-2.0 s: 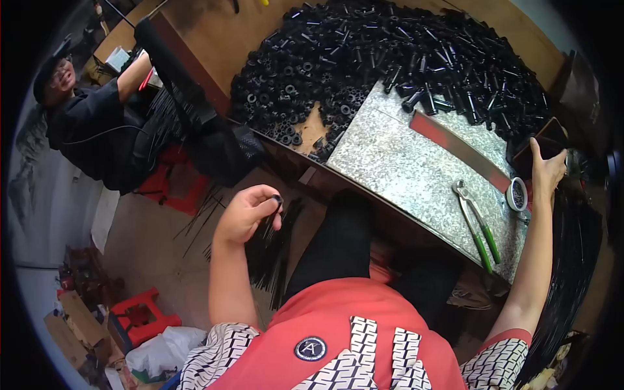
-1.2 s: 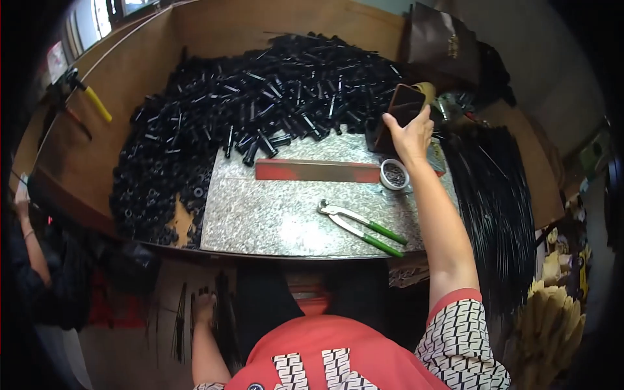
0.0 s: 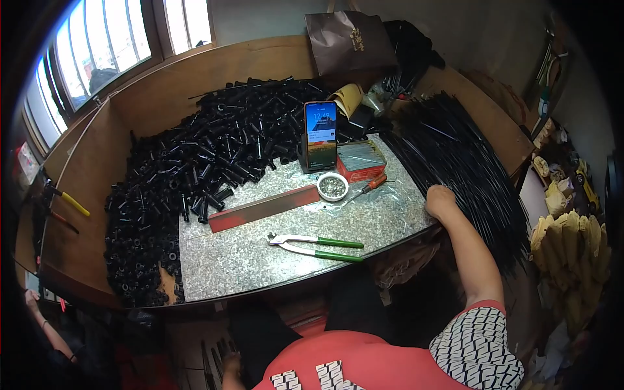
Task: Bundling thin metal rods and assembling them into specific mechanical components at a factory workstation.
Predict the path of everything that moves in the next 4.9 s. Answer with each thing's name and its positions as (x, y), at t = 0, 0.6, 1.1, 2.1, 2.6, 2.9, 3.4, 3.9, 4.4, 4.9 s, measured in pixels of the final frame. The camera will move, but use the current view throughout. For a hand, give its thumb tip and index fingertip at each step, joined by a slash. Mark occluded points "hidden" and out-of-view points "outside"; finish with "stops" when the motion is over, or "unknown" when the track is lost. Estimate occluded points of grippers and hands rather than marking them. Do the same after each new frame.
bundle of thin black metal ribs: hidden (449, 181) (447, 165) (465, 99) (303, 115) (200, 184) (194, 210) (205, 183) (249, 272) (255, 272)
left hand: (238, 350)/(239, 353) (237, 348)/(240, 351) (227, 348)/(229, 350) (230, 329)/(227, 327) (302, 264)/(238, 217) (261, 208)/(234, 194) (200, 193)/(202, 187) (218, 177)/(220, 159) (260, 312)/(261, 273) (271, 300)/(272, 269)
right hand: (432, 201)/(434, 195) (446, 191)/(450, 187) (444, 174)/(450, 174) (474, 132)/(480, 137) (358, 180)/(367, 171) (292, 258)/(292, 232) (316, 305)/(293, 263) (310, 302)/(300, 284) (300, 304)/(300, 300) (302, 300)/(304, 296)

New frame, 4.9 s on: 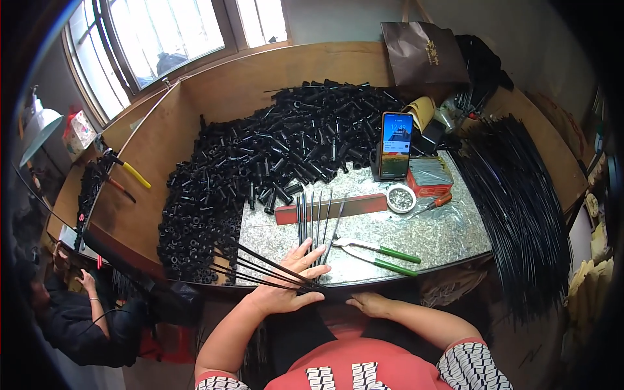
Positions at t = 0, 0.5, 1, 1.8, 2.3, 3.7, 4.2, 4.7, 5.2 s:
bundle of thin black metal ribs: (310, 268) (314, 263) (313, 258) (330, 254) (336, 253) (338, 244) stops
green-handled pincers: (375, 253) (375, 253) (375, 253) (370, 250) (396, 240) stops
left hand: (322, 298)/(330, 268) (332, 309)/(337, 275) (331, 306)/(335, 272) (348, 296)/(351, 265) (353, 296)/(348, 250) (344, 293)/(347, 246) (351, 292)/(342, 247) stops
right hand: (347, 303)/(349, 300) (350, 298)/(352, 297) (351, 305)/(352, 295) (393, 265)/(395, 245) (423, 242)/(424, 223) (434, 167)/(429, 163) (358, 195)/(346, 189) (356, 195)/(344, 187) (361, 189)/(358, 187)

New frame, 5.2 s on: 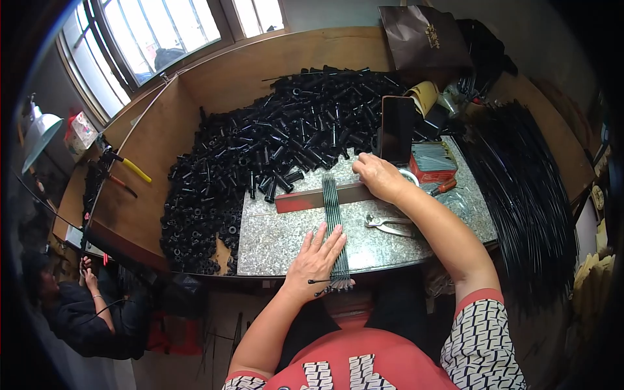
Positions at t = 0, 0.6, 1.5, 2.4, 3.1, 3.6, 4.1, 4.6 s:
short thin tie wire: hidden hidden hidden (440, 157) (375, 162) (350, 176) (343, 178) (335, 180)
left hand: (353, 280)/(343, 235) (334, 270)/(344, 235) (352, 283)/(345, 235) (349, 281)/(347, 234) (346, 282)/(347, 236) (340, 282)/(347, 235) unknown
right hand: (361, 175)/(359, 173) (359, 175)/(357, 176) (355, 178)/(353, 178) (445, 163)/(443, 158) (393, 168)/(383, 162) (366, 177)/(357, 171) (359, 177)/(353, 174) (354, 176)/(342, 171)

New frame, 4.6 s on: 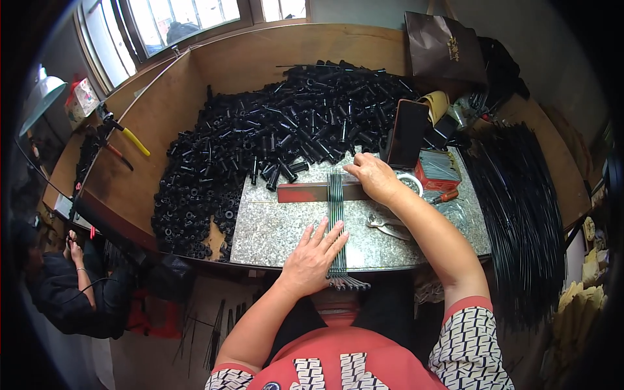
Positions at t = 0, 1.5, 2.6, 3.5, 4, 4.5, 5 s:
bundle of thin black metal ribs: (337, 231) (336, 227) (331, 236) (335, 243) (335, 240) (334, 242) (326, 239)
short thin tie wire: hidden (408, 151) (405, 227) (371, 259) (393, 255) (376, 267) (331, 281)
left hand: (334, 278)/(348, 233) (335, 268)/(346, 233) (356, 317)/(377, 266) (367, 275)/(370, 259) (378, 286)/(381, 262) (373, 303)/(378, 262) (376, 296)/(378, 261)
right hand: (359, 174)/(347, 168) (419, 155)/(412, 149) (424, 239)/(416, 226) (408, 270)/(384, 256) (425, 259)/(411, 250) (404, 273)/(393, 263) (365, 293)/(350, 272)

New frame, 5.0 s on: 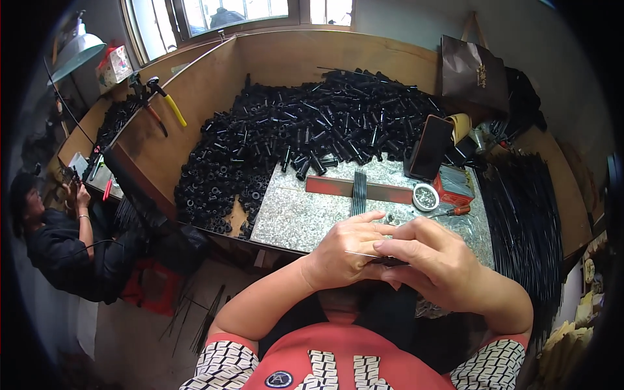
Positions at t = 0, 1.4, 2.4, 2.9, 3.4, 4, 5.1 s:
bundle of thin black metal ribs: (359, 219) (327, 234) (387, 263) (391, 261) (363, 276) stops
left hand: (393, 282)/(400, 249) (324, 222)/(334, 223) (366, 280)/(367, 268) (398, 264)/(406, 212) (381, 282)/(360, 205) (236, 165)/(236, 165) (345, 212)/(346, 199)
right hand: (390, 271)/(383, 244) (346, 277)/(338, 272) (354, 286)/(355, 284) (350, 307)/(341, 288) (354, 261)/(354, 263) (359, 261)/(357, 270) (355, 257)/(353, 263)

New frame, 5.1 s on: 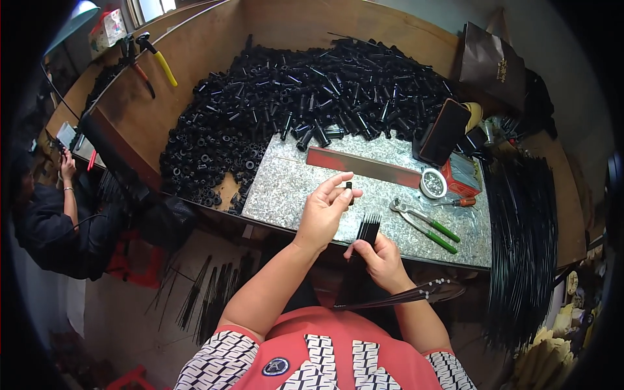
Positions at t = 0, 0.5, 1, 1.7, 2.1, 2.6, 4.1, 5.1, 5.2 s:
bundle of thin black metal ribs: (359, 263) (356, 263) (356, 263) (357, 261) (358, 261) (357, 261) (356, 266) (345, 268) (346, 269)
black plastic runner sleeve: (349, 192) (349, 204) (350, 202) (354, 203) (355, 205) (355, 209) (356, 220) (338, 216) (337, 217)
short thin tie wire: hidden (352, 214) (350, 214) (353, 214) (353, 213) (351, 220) (349, 228) (341, 225) (340, 225)
left hand: (350, 191)/(352, 176) (344, 201)/(352, 187) (344, 201)/(352, 186) (345, 202)/(354, 187) (349, 205)/(356, 190) (350, 209)/(358, 195) (352, 236)/(360, 218) (331, 227)/(343, 220) (329, 225)/(343, 219)
right hand: (357, 241)/(353, 247) (357, 240)/(352, 246) (355, 241)/(349, 248) (354, 241)/(349, 244) (354, 241)/(350, 244) (354, 241)/(348, 242) (348, 254)/(343, 248) (337, 254)/(346, 263) (337, 254)/(344, 263)

